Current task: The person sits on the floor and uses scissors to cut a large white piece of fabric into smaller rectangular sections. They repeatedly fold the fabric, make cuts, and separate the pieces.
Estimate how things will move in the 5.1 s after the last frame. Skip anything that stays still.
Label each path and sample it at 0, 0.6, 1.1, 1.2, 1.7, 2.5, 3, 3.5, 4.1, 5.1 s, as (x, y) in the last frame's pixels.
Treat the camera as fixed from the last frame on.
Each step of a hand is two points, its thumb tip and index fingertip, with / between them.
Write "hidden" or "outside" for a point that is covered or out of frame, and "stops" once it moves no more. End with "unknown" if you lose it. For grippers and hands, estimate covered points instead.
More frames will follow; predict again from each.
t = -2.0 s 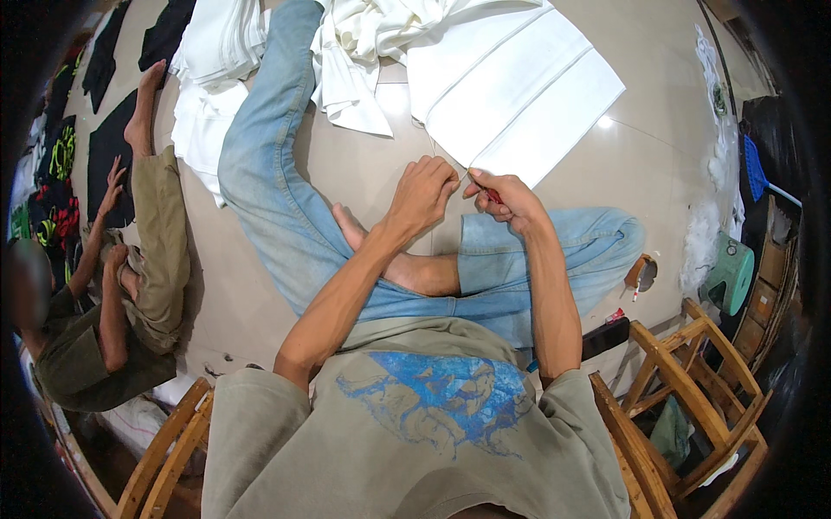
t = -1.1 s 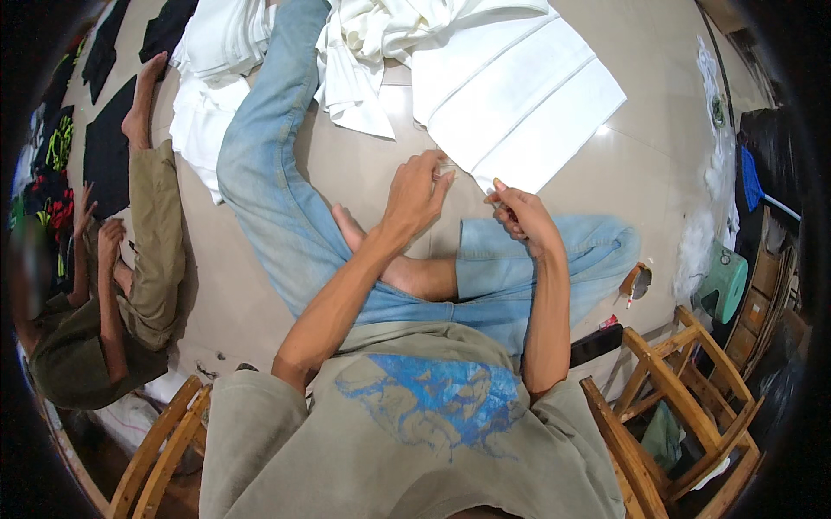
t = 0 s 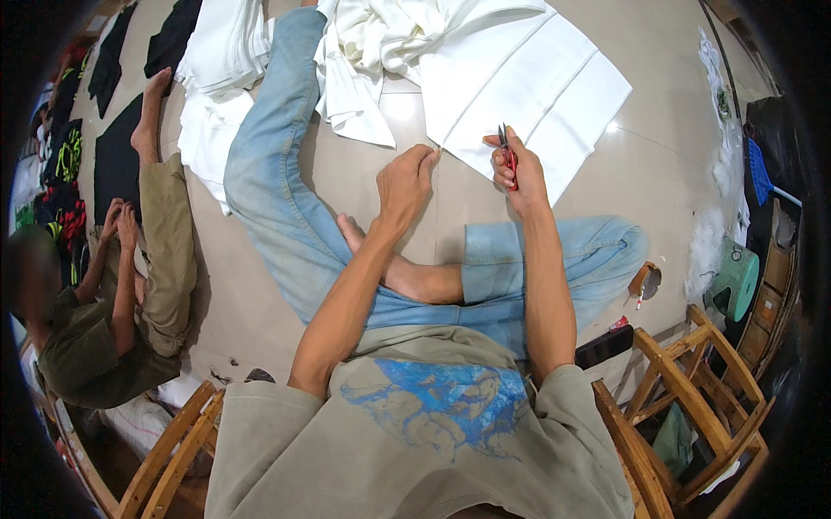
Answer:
red thread snips: (508, 153) (462, 162) (455, 159) (453, 157) (485, 153) (532, 148) (530, 150) (527, 150) (527, 150) (522, 167)
left hand: (434, 155)/(430, 155) (437, 157)/(431, 157) (435, 159)/(431, 161) (434, 159)/(431, 161) (461, 155)/(458, 155) (472, 150)/(466, 141) (480, 167)/(467, 156) (472, 162)/(465, 154) (467, 155)/(464, 151) (484, 161)/(469, 152)
right hand: (509, 127)/(484, 142) (453, 147)/(456, 176) (446, 148)/(456, 173) (445, 149)/(456, 173) (568, 154)/(558, 181) (518, 142)/(516, 164) (513, 145)/(514, 165) (511, 145)/(513, 165) (511, 145)/(512, 164) (519, 134)/(506, 159)

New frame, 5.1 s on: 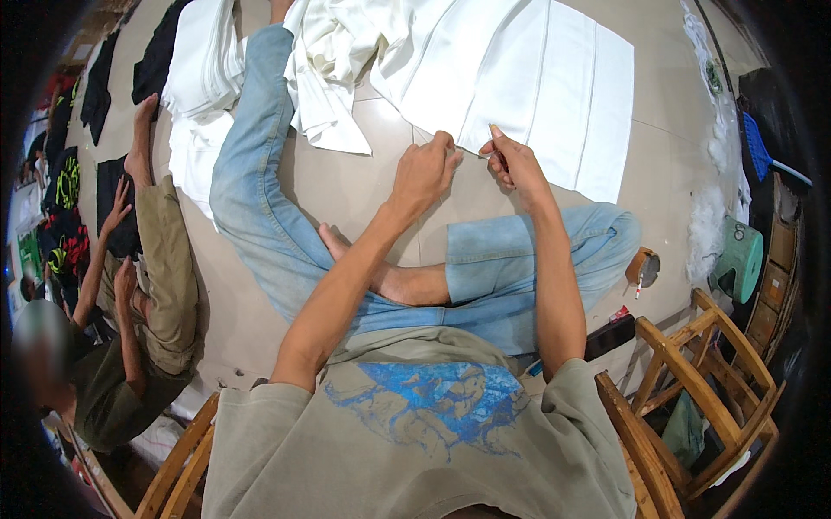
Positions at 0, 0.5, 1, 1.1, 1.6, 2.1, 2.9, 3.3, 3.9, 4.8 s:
red thread snips: (501, 161) (498, 164) (468, 160) (466, 159) (482, 156) (590, 145) (511, 130) (482, 156) (476, 165) (470, 181)
wad of white thread: hidden hidden hidden hidden hidden hidden hidden (447, 176) (447, 180) (420, 171)
left hand: (462, 159)/(447, 151) (462, 152)/(450, 158) (450, 161)/(448, 159) (450, 162)/(448, 159) (445, 161)/(443, 157) (447, 146)/(449, 141) (448, 181)/(451, 168) (443, 169)/(446, 178) (446, 174)/(448, 184) (403, 167)/(419, 169)
right hand: (495, 128)/(485, 154) (487, 134)/(482, 163) (463, 148)/(471, 177) (462, 148)/(470, 176) (471, 129)/(479, 160) (575, 129)/(563, 146) (494, 137)/(483, 134) (482, 142)/(471, 172) (468, 150)/(469, 175) (438, 178)/(441, 177)

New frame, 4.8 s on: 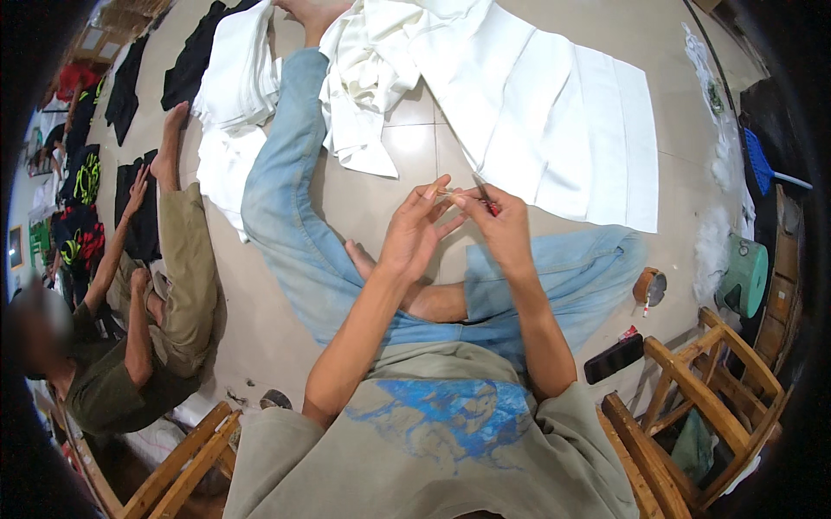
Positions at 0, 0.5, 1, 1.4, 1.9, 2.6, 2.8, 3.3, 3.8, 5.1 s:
red thread snips: (488, 204) (715, 286) (695, 231) (534, 153) (569, 149) (567, 160) (544, 173) (538, 170) (537, 170) (510, 210)
long white fabric strip: (493, 97) (493, 97) (493, 97) (476, 76) (495, 72) (493, 93) (491, 94) (489, 109) (491, 111) (494, 114)
left hand: (429, 189)/(442, 192) (352, 175)/(352, 159) (390, 136)/(381, 96) (379, 132)/(375, 99) (427, 99)/(434, 75) (437, 125)/(447, 106) (422, 129)/(428, 110) (497, 198)/(489, 177) (495, 203)/(488, 178) (481, 214)/(484, 208)
right hand: (460, 200)/(462, 200) (705, 280)/(708, 288) (684, 217)/(668, 237) (533, 151)/(544, 149) (566, 150)/(572, 137) (558, 155)/(560, 153) (530, 174)/(532, 171) (521, 165)/(528, 189) (520, 163)/(524, 185) (502, 196)/(507, 224)

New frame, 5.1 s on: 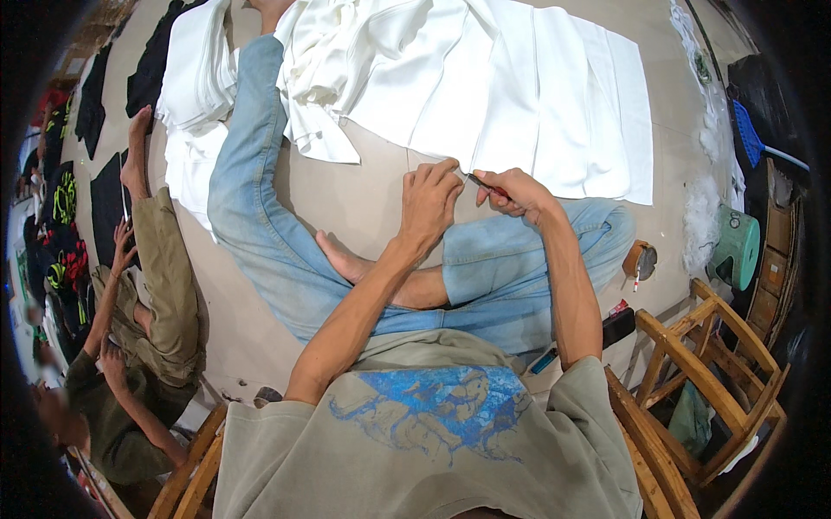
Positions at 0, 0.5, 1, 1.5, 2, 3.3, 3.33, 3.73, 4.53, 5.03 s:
red thread snips: (488, 187) (485, 186) (491, 175) (489, 167) (416, 166) hidden hidden (498, 166) (445, 185) (432, 182)
long white fabric strip: (467, 86) (463, 84) (453, 81) (452, 79) (444, 79) (448, 77) (450, 78) (448, 78) (450, 92) (450, 92)
left hand: (457, 192)/(459, 186) (456, 192)/(458, 187) (411, 152)/(395, 139) (395, 154)/(390, 150) (395, 159)/(391, 158) (421, 165)/(420, 164) (428, 167)/(428, 166) (427, 165)/(415, 154) (412, 185)/(410, 183) (407, 190)/(411, 186)
right hand: (478, 171)/(485, 201) (476, 172)/(485, 200) (482, 155)/(478, 185) (481, 145)/(470, 176) (413, 149)/(412, 180) (514, 119)/(514, 147) (529, 121)/(526, 149) (500, 139)/(494, 166) (440, 169)/(439, 200) (429, 167)/(436, 195)

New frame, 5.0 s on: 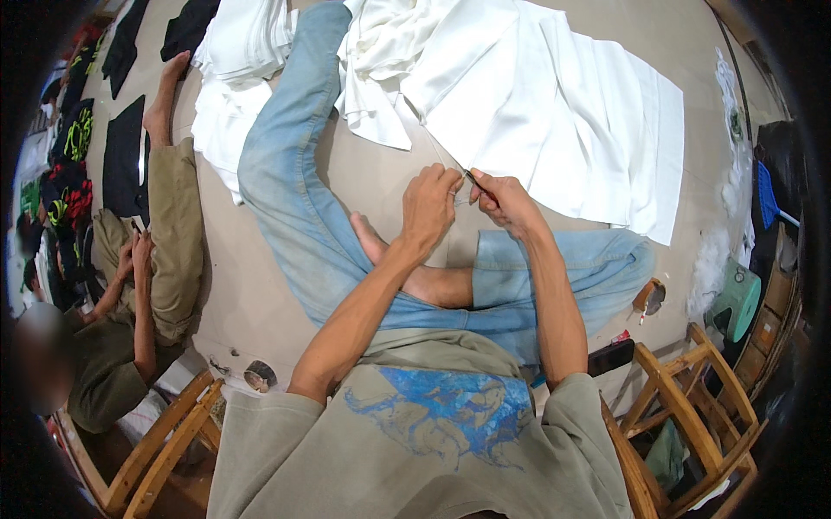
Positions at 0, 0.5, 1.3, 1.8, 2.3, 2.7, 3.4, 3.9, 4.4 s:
red thread snips: (476, 184) (495, 190) hidden hidden hidden hidden (473, 179) stops
left hand: (451, 187)/(456, 184) (453, 184)/(454, 182) (472, 163)/(462, 141) (451, 158)/(451, 151) (446, 156)/(454, 148) (453, 160)/(455, 153) (453, 170)/(452, 167) stops
right hand: (476, 169)/(478, 198) (494, 162)/(491, 191) (582, 150)/(569, 175) (587, 149)/(569, 176) (584, 149)/(568, 174) (584, 149)/(567, 174) (473, 161)/(464, 194) (470, 160)/(469, 190) (470, 160)/(470, 189)

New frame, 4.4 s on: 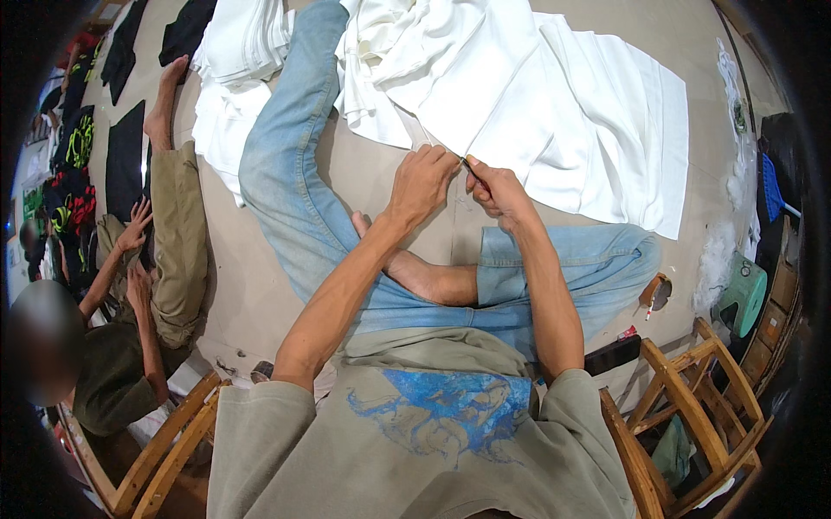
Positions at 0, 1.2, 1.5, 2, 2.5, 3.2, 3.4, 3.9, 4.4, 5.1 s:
red thread snips: (471, 170) hidden hidden (477, 167) (471, 168) (500, 149) (508, 144) (511, 143) (502, 146) (499, 187)
wad of white thread: hidden hidden hidden hidden hidden hidden hidden (430, 171) (460, 204) (465, 185)
left hand: (452, 171)/(454, 166) (460, 161)/(439, 153) (457, 153)/(451, 157) (451, 165)/(447, 169) (451, 165)/(448, 169) (436, 161)/(433, 161) (448, 136)/(442, 139) (431, 157)/(435, 168) (462, 210)/(454, 194) (456, 182)/(464, 181)
right hand: (471, 156)/(472, 186) (573, 137)/(564, 164) (568, 135)/(557, 156) (469, 151)/(468, 180) (462, 151)/(466, 178) (523, 136)/(508, 157) (507, 138)/(495, 159) (506, 139)/(496, 158) (489, 150)/(487, 163) (473, 192)/(468, 180)

